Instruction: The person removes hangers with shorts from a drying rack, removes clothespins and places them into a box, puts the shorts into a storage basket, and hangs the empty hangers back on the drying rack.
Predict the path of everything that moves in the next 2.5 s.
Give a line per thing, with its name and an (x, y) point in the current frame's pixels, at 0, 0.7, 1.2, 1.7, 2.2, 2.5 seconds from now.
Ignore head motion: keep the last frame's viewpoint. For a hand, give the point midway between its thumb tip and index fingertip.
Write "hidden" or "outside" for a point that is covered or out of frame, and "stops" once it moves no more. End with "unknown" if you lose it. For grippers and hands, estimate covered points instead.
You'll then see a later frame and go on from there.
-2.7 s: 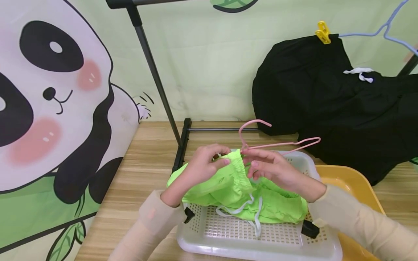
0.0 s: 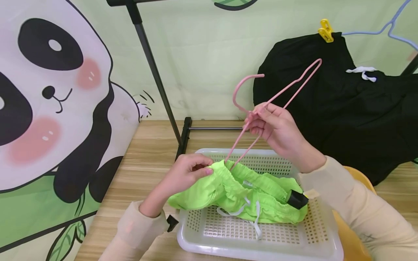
pink wire hanger: (260, 123) (254, 106) (249, 95) (246, 85) (242, 74) hidden
left hand: (211, 167) (212, 177) (213, 181) stops
right hand: (249, 113) (240, 98) (236, 83) (236, 69) (234, 48) unknown

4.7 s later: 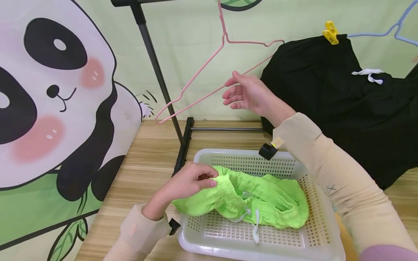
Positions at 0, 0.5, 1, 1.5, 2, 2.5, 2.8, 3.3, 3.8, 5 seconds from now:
neon green shorts: (240, 198) (240, 197) (239, 196) (238, 194) (236, 191) (234, 189) (233, 188) (233, 186) (236, 183) (257, 171)
left hand: (213, 180) (213, 177) (211, 174) (208, 169) (202, 161) (197, 154) (195, 152) (192, 150) (200, 147) (247, 130)
right hand: (225, 83) (231, 118) (238, 146) (247, 161) (260, 175) (269, 187) (271, 191) (281, 191) (282, 178) (305, 152)

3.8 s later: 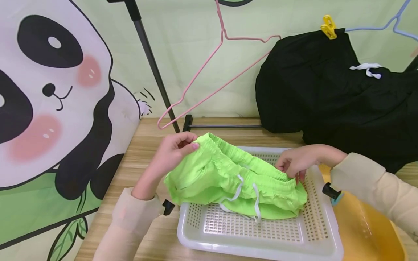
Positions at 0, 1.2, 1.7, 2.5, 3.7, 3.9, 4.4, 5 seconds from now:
neon green shorts: (234, 180) (255, 167) (269, 171) (259, 185) (250, 196) stops
left hand: (198, 144) (244, 127) (269, 128) (228, 141) (203, 158) (203, 159) (202, 161) (205, 159)
right hand: (281, 174) (303, 148) (310, 143) (305, 157) (292, 172) (291, 171) (285, 171) (284, 159)

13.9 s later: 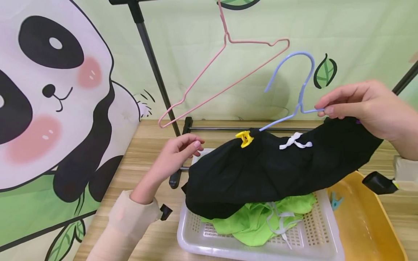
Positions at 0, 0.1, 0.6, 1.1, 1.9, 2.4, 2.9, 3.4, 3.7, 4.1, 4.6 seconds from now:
black shorts: (279, 168) (276, 170) (270, 178) (264, 185) (264, 195) stops
blue wire hanger: (299, 112) (294, 114) (277, 126) (269, 134) (262, 150) (261, 155) (258, 152) stops
yellow clothespin: (245, 138) (242, 140) (232, 146) (227, 150) (224, 161) stops
purple clothespin: (358, 122) (353, 124) hidden hidden (313, 171) (315, 175) (316, 167) (316, 167) (316, 167) (312, 163) (310, 162)
left hand: (201, 143) (202, 144) (212, 152) (213, 156) (214, 165) (214, 169) (213, 171) stops
right hand: (310, 111) (305, 113) (285, 125) (275, 136) (269, 150) (270, 155) (274, 147) (291, 145) (295, 149) (300, 155) (301, 156)

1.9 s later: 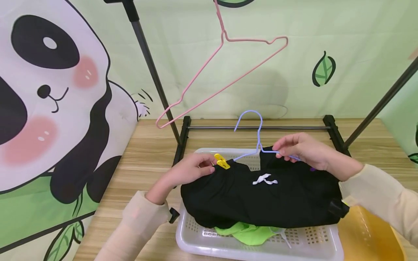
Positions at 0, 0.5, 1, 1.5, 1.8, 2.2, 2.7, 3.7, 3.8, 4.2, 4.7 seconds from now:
purple clothespin: (312, 170) (314, 174) (314, 165) (314, 165) (314, 165) (311, 162) (309, 160) (308, 158) (308, 157) (309, 155) (310, 151)
right hand: (268, 149) (268, 155) (273, 146) (289, 144) (294, 148) (299, 154) (299, 154) (300, 150) (301, 150) (302, 148) (305, 145)

